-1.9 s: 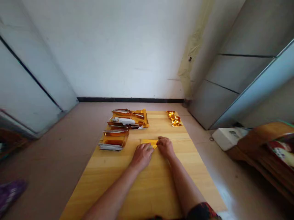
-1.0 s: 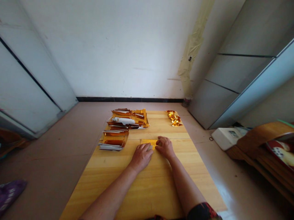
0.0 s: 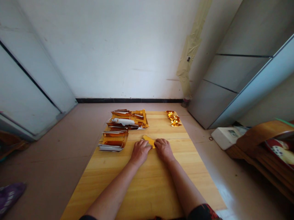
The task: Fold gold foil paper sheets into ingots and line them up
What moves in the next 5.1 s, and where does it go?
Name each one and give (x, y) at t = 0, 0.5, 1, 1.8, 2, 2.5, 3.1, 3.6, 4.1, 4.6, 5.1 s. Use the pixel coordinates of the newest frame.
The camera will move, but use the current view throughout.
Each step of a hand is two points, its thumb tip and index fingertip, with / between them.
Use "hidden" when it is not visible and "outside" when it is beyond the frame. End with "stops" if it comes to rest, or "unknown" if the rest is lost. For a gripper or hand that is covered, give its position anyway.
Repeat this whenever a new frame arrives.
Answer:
left hand: (149, 148)/(153, 148) (147, 148)/(149, 146) (147, 148)/(149, 146) (147, 148)/(149, 146) (147, 148)/(150, 146) (148, 150)/(150, 147) (149, 150)/(150, 146) (148, 149)/(149, 146) (146, 152)/(149, 148) (144, 153)/(148, 151) (142, 152)/(146, 151)
right hand: (156, 146)/(153, 146) (154, 150)/(151, 150) (152, 151)/(151, 149) (153, 147)/(151, 149) (154, 150)/(152, 146) (151, 148)/(150, 146) (151, 148)/(151, 145) (153, 149)/(151, 144) (151, 148)/(150, 147) (151, 144)/(152, 146) (150, 144)/(151, 146)

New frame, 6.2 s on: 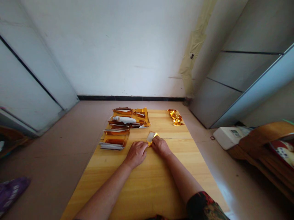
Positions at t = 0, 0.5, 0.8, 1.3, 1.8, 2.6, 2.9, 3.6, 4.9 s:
right hand: (152, 143)/(153, 145) (152, 143)/(153, 144) (152, 142)/(153, 144) (152, 142)/(153, 144) (155, 142)/(154, 143) (158, 144)/(155, 142) (158, 142)/(155, 142) (154, 144)/(153, 144) (157, 146)/(156, 148)

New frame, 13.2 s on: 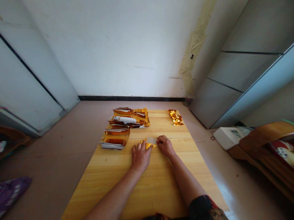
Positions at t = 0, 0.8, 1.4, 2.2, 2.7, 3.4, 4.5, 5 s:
right hand: (159, 143)/(157, 144) (156, 145)/(155, 145) (157, 144)/(153, 143) (153, 148)/(151, 147) (157, 145)/(153, 144) (155, 152)/(153, 152) (152, 147)/(149, 147) (151, 146)/(150, 147)

